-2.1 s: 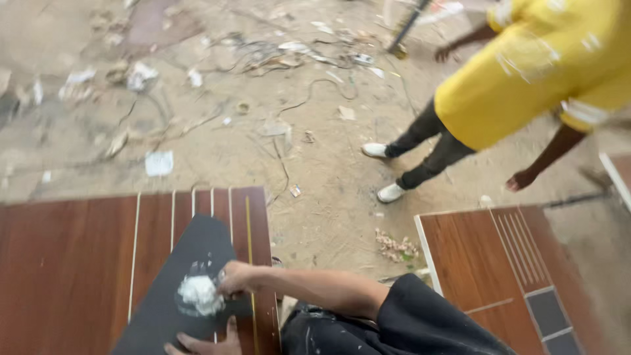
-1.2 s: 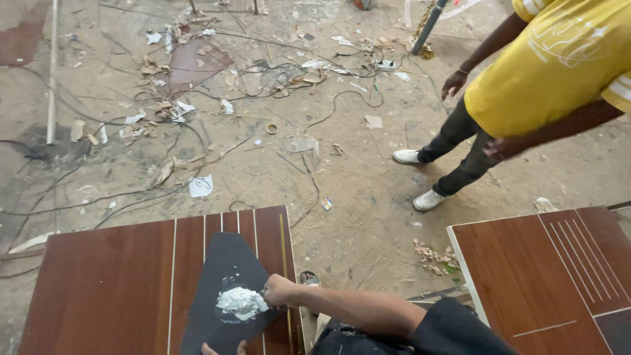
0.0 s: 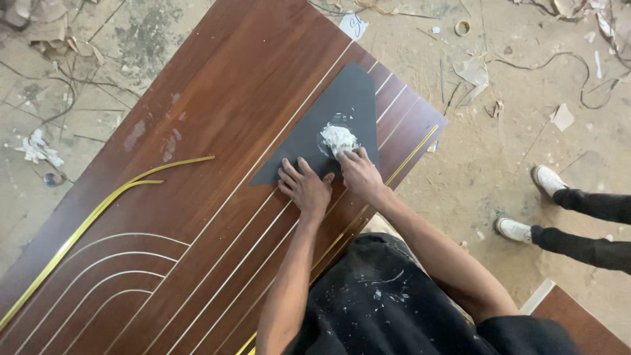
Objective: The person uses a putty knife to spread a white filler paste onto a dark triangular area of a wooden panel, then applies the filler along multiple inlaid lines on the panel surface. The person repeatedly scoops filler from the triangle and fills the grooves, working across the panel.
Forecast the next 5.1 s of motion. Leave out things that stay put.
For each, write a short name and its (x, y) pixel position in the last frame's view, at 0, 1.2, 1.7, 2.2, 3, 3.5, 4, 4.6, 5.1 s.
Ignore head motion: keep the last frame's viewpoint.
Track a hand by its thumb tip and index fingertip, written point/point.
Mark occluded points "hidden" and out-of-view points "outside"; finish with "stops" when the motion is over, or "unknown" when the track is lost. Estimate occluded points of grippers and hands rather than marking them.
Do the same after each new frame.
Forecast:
small putty knife: (345, 153) (339, 133) (326, 148) (353, 125) (355, 125) (348, 140) (347, 119) (347, 160) (347, 129)
right hand: (349, 163)/(342, 148) (345, 142)/(340, 139) (327, 147)/(323, 145) (361, 123)/(359, 124) (351, 136)/(349, 127) (357, 143)/(350, 141) (350, 128)/(345, 128) (347, 148)/(338, 150) (354, 139)/(343, 139)

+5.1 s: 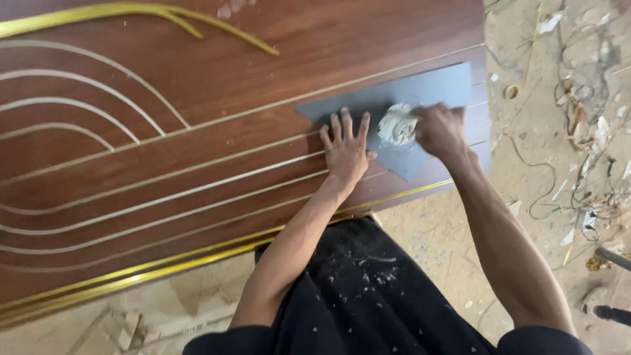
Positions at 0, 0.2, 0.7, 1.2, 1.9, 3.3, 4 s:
small putty knife: (414, 120) (395, 132) (436, 112) (380, 125) (429, 126) (426, 106) (411, 105)
left hand: (375, 154)/(367, 112) (372, 155)/(367, 114) (376, 158)/(367, 115) (374, 158)/(364, 114) (374, 156)/(364, 114) (378, 156)/(361, 113) (374, 154)/(351, 111)
right hand: (414, 134)/(401, 126) (390, 144)/(389, 134) (442, 108)/(436, 102) (389, 122)/(390, 125) (419, 131)/(415, 125) (437, 101)/(424, 98) (427, 106)/(407, 109)

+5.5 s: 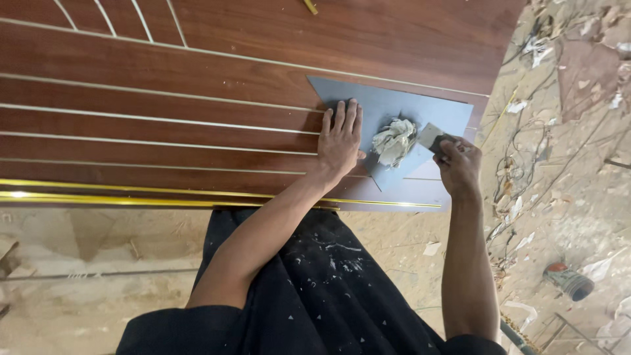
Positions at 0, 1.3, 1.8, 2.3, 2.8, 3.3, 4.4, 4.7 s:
small putty knife: (436, 140) (380, 134) (424, 142) (391, 175) (391, 149) (399, 153) (403, 152) (410, 142)
right hand: (444, 142)/(443, 138) (386, 133)/(377, 133) (427, 140)/(425, 135) (395, 170)/(396, 168) (402, 153)/(399, 142) (407, 150)/(403, 145) (414, 149)/(411, 144) (416, 145)/(414, 140)

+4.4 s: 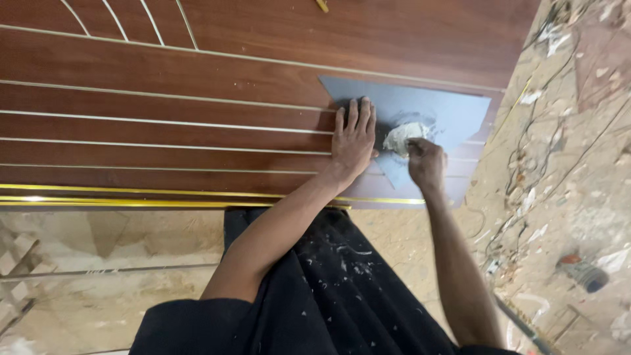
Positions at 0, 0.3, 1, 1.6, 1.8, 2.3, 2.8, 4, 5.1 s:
small putty knife: (411, 145) (418, 135) (391, 137) (427, 158) (408, 167) (424, 154) (394, 172) (400, 158) (441, 133)
right hand: (422, 142)/(419, 137) (425, 138)/(422, 133) (401, 143)/(387, 142) (433, 161)/(430, 157) (414, 166)/(413, 160) (426, 153)/(422, 155) (406, 179)/(400, 174) (415, 159)/(408, 152) (447, 140)/(445, 137)

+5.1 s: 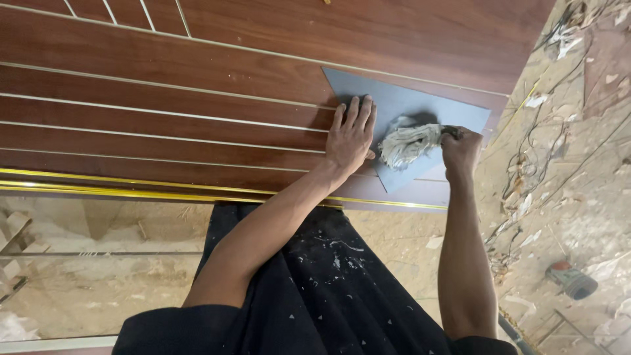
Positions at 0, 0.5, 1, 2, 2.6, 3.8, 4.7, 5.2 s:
small putty knife: (440, 133) (388, 137) (426, 155) (379, 158) (424, 121) (438, 151) (391, 162) (394, 165)
left hand: (371, 158)/(374, 105) (371, 154)/(372, 101) (372, 157)/(372, 105) (367, 125)/(375, 91) (374, 157)/(374, 104) (373, 156)/(375, 102) (372, 149)/(370, 99) (371, 144)/(369, 91)
right hand: (445, 140)/(443, 137) (398, 137)/(385, 137) (433, 158)/(432, 159) (380, 168)/(373, 156) (427, 120)/(425, 128) (436, 158)/(438, 148) (398, 169)/(391, 167) (390, 170)/(388, 162)

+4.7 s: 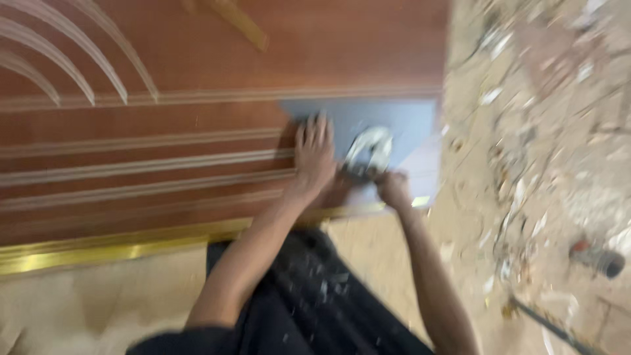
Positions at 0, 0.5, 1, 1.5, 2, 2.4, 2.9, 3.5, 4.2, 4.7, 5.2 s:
small putty knife: (367, 173) (369, 174) (411, 156) (399, 136) (411, 162) (407, 186) (416, 146) (423, 121) (395, 149) (382, 172) (387, 158)
left hand: (344, 163)/(328, 119) (341, 159)/(326, 112) (337, 160)/(323, 113) (333, 165)/(317, 116) (336, 166)/(320, 118) (334, 166)/(319, 119) (334, 165)/(321, 120) (333, 165)/(322, 118) (330, 165)/(317, 120) (334, 165)/(320, 118) (337, 161)/(325, 114)
right hand: (375, 176)/(368, 177) (367, 179)/(363, 172) (414, 159)/(414, 150) (407, 131)/(411, 134) (417, 162)/(419, 164) (413, 193)/(418, 183) (422, 146)/(421, 144) (425, 113)/(427, 118) (397, 142)/(394, 140) (386, 175)/(383, 169) (389, 160)/(386, 157)

